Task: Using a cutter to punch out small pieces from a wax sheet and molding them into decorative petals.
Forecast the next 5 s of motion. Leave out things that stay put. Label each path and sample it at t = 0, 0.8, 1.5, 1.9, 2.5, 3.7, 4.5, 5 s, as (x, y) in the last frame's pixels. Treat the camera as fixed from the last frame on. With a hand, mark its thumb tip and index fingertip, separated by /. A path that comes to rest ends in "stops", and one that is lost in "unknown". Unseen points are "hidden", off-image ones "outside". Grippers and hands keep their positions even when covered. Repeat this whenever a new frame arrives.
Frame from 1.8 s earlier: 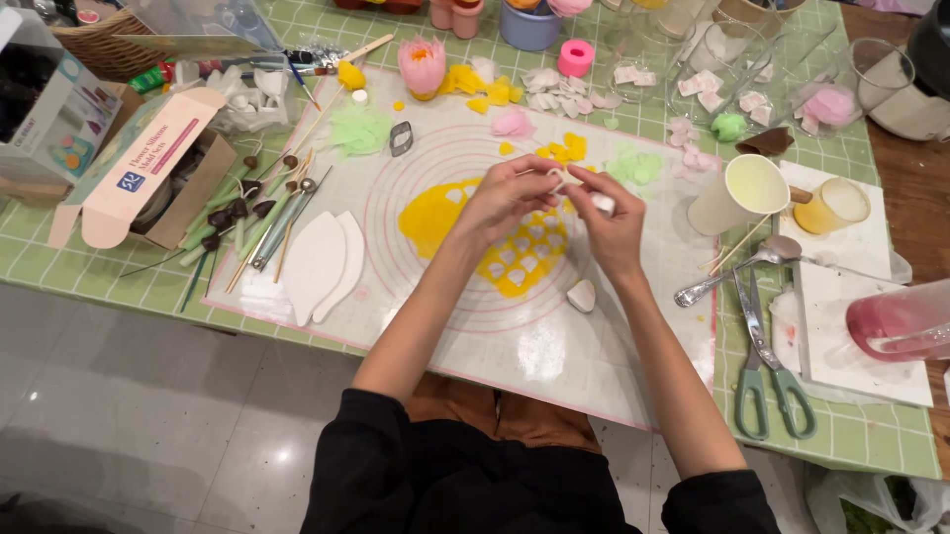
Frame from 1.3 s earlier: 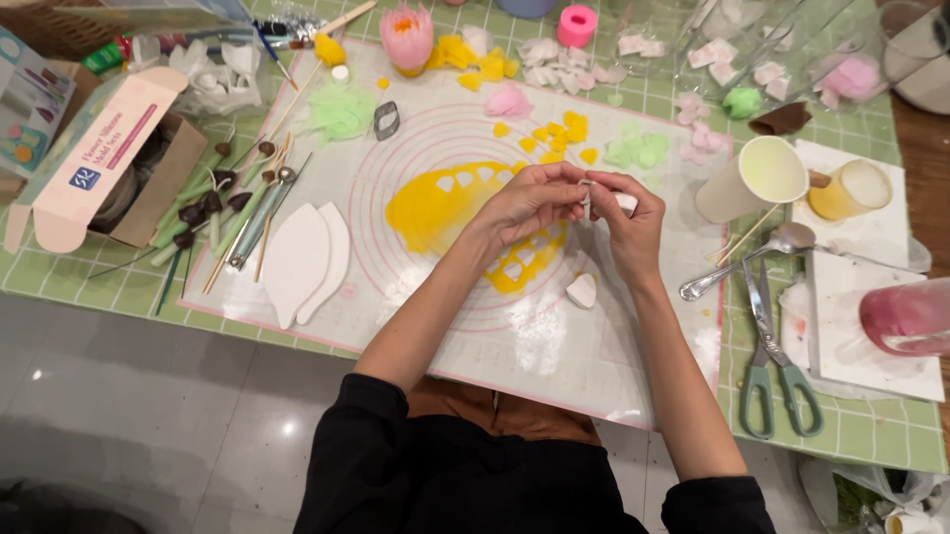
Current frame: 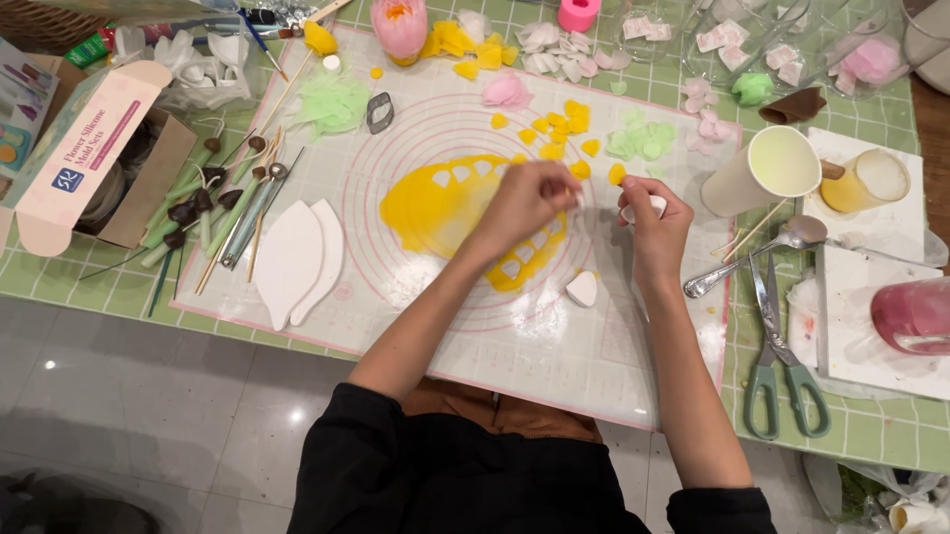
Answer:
small white petal cutter: (573, 193) (545, 180) (569, 215) (583, 236) stops
white silicone petal mold, lower half: (650, 206) (602, 204) (597, 206) (637, 191) (607, 194) (610, 203) stops
white silicone petal mold, upper half: (582, 288) (582, 288) (582, 288) (582, 288) (598, 187) (606, 197) stops
yellow wax petal: (616, 174) (592, 186) (599, 209) (641, 194) hidden hidden hidden hidden
left hand: (574, 201)/(575, 191) (583, 186)/(583, 187) (594, 201)/(585, 194) (599, 256)/(600, 236) (616, 206)/(608, 169) (614, 203)/(613, 184) (615, 206)/(620, 183) (615, 207)/(614, 190)
right hand: (630, 182)/(618, 184) (625, 187)/(590, 171) (616, 190)/(582, 184) (668, 181)/(633, 170) (637, 186)/(607, 176) (615, 198)/(601, 185) (625, 202)/(612, 186) (620, 203)/(606, 192)

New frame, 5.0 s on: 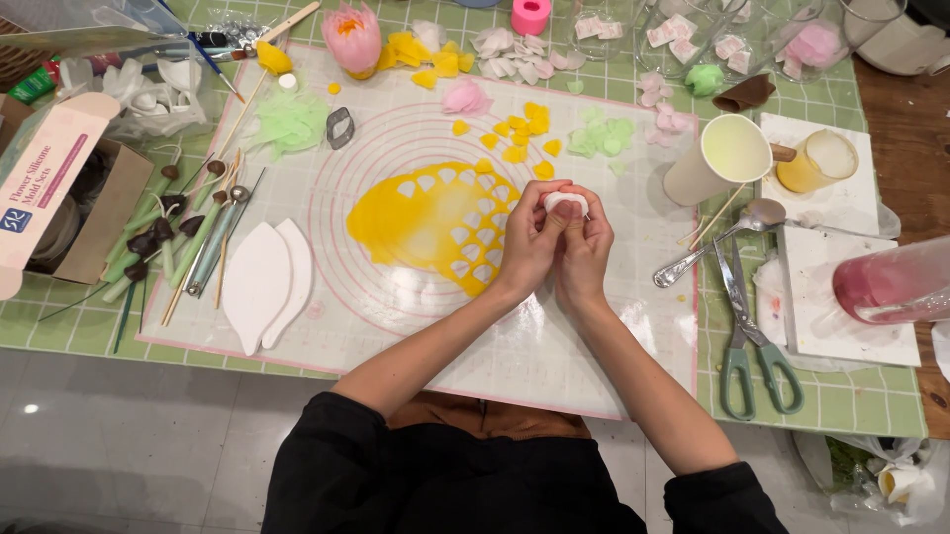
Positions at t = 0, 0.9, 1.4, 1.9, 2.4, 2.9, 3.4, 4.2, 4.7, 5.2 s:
small white petal cutter: (544, 234) (544, 234) (544, 234) (544, 234) (544, 234) (532, 226) (377, 181) stops
white silicone petal mold, lower half: (566, 208) (569, 196) (583, 180) (572, 191) (579, 183) (580, 182) (498, 209) (418, 179) hidden hidden
white silicone petal mold, upper half: (564, 202) (558, 193) (559, 274) stops
yellow wax petal: hidden hidden (585, 182) (563, 190) (481, 137) (472, 140) hidden hidden hidden hidden
left hand: (570, 204)/(568, 188) (551, 187)/(547, 177) (561, 233)/(563, 226) (563, 200)/(560, 180) (494, 137)/(467, 102) (535, 244)/(525, 219) (385, 195)/(376, 173) (378, 195)/(378, 174) (374, 193)/(378, 190) (375, 189)/(373, 199)
right hand: (574, 200)/(561, 190) (592, 185)/(559, 169) (614, 172)/(583, 163) (584, 184)/(572, 182) (603, 170)/(580, 171) (603, 170)/(584, 169) (465, 213)/(466, 206) (387, 197)/(391, 177) stops

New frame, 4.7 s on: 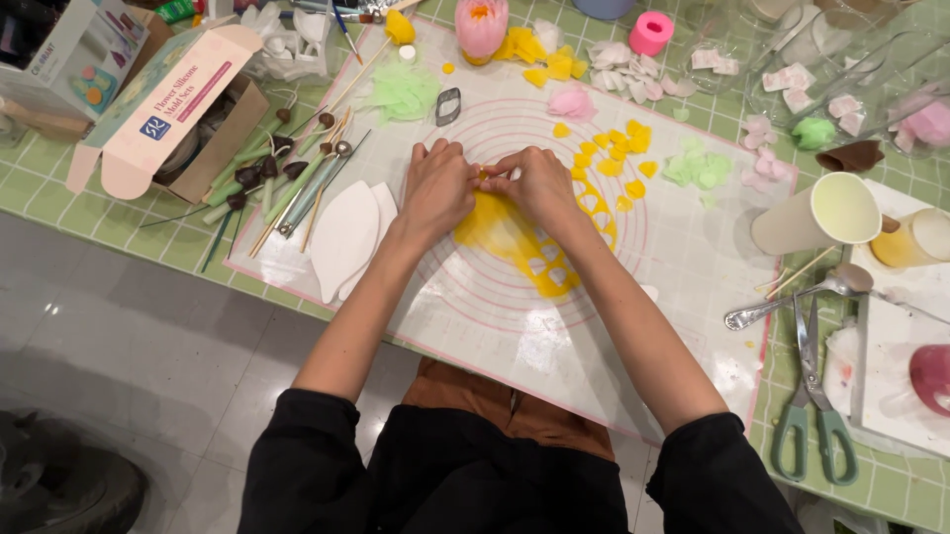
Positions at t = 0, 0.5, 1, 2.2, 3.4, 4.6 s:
small white petal cutter: (482, 177) (483, 175) (491, 169) (486, 175) (487, 178) (661, 197)
yellow wax petal: hidden hidden hidden (483, 174) (484, 177) (657, 199)
left hand: (471, 183)/(474, 180) (474, 179)/(468, 188) (477, 166)/(469, 164) (484, 191)/(484, 169) (481, 189)/(482, 170) (655, 192)/(659, 188)
right hand: (482, 188)/(492, 175) (483, 188)/(489, 173) (505, 186)/(489, 178) (557, 214)/(545, 177) (547, 222)/(542, 184) (669, 202)/(664, 183)

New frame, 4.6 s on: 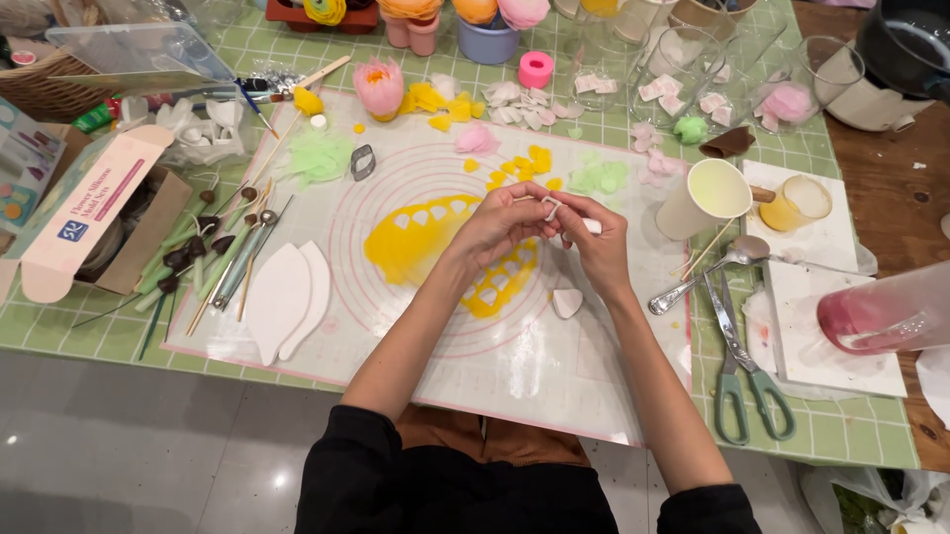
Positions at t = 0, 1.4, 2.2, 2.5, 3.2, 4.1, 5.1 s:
white silicone petal mold, lower half: (591, 225) (587, 238) (562, 235) (557, 233) (575, 219) (559, 221) (557, 225)
white silicone petal mold, upper half: (567, 303) (567, 303) (567, 303) (567, 303) (567, 303) (553, 212) (554, 220)
yellow wax petal: (551, 211) (572, 200) (558, 232) (556, 235) (575, 218) hidden hidden
left hand: (547, 205)/(552, 200) (539, 214)/(545, 205) (552, 227)/(549, 228) (553, 232)/(549, 228) (561, 225)/(557, 215) (574, 229)/(552, 199) (561, 223)/(561, 214)
right hand: (560, 212)/(554, 196) (583, 209)/(573, 209) (576, 213)/(548, 216) (573, 213)/(545, 217) (598, 208)/(567, 202) (582, 208)/(546, 199) (560, 224)/(548, 207)

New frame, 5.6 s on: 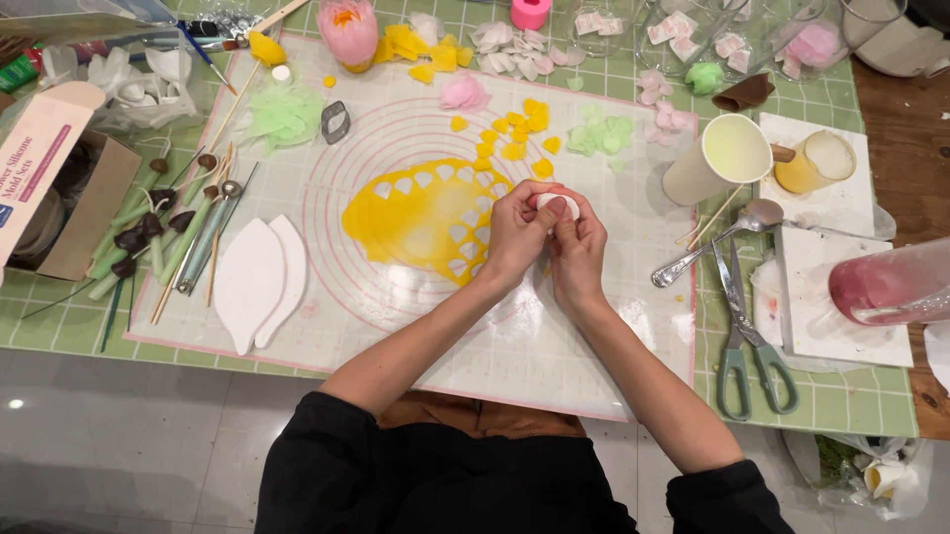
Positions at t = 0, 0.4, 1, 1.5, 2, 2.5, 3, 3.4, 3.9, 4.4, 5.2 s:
small white petal cutter: hidden hidden hidden hidden hidden hidden (557, 208) (556, 205) (556, 201) (479, 199) (343, 197)
white silicone petal mold, lower half: (558, 209) (557, 209) (564, 191) (565, 183) (617, 166) (582, 185) (610, 172) (619, 170) (624, 167) (595, 170) hidden
white silicone petal mold, upper half: (555, 203) (554, 203) (560, 185) (559, 179) (570, 238) (561, 241) stops
yellow wax petal: hidden hidden hidden hidden (618, 166) (573, 184) (506, 149) (498, 158) hidden hidden hidden
left hand: (559, 200)/(562, 191) (559, 201)/(563, 192) (563, 181)/(566, 174) (558, 206)/(554, 158) (566, 265)/(564, 225) (565, 195)/(562, 179) (521, 167)/(514, 154) (574, 239)/(574, 212) (547, 207)/(559, 193) (454, 195)/(453, 156) (351, 211)/(339, 184)
right hand: (562, 205)/(550, 190) (564, 203)/(551, 190) (572, 190)/(554, 168) (586, 181)/(562, 160) (650, 168)/(611, 147) (586, 189)/(579, 176) (626, 167)/(614, 159) (643, 167)/(623, 156) (653, 162)/(625, 150) (621, 134)/(586, 152) (363, 202)/(356, 186)

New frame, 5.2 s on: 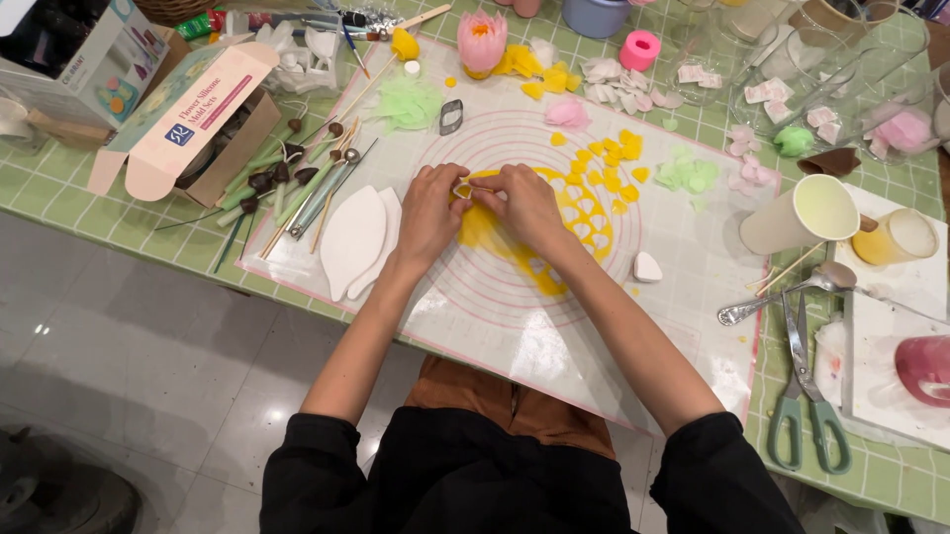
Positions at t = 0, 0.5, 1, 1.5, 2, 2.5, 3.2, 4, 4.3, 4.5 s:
left hand: (467, 202)/(466, 175) (451, 206)/(463, 186) (455, 207)/(462, 190) (455, 206)/(460, 190) (463, 198)/(452, 189) (469, 188)/(462, 179) (470, 195)/(460, 183) stops
right hand: (477, 197)/(474, 182) (471, 199)/(472, 188) (469, 202)/(467, 192) (469, 201)/(467, 195) (485, 208)/(469, 196) (474, 194)/(472, 193) (489, 206)/(476, 189) (496, 208)/(477, 182) (505, 221)/(490, 194) (515, 224)/(498, 198)

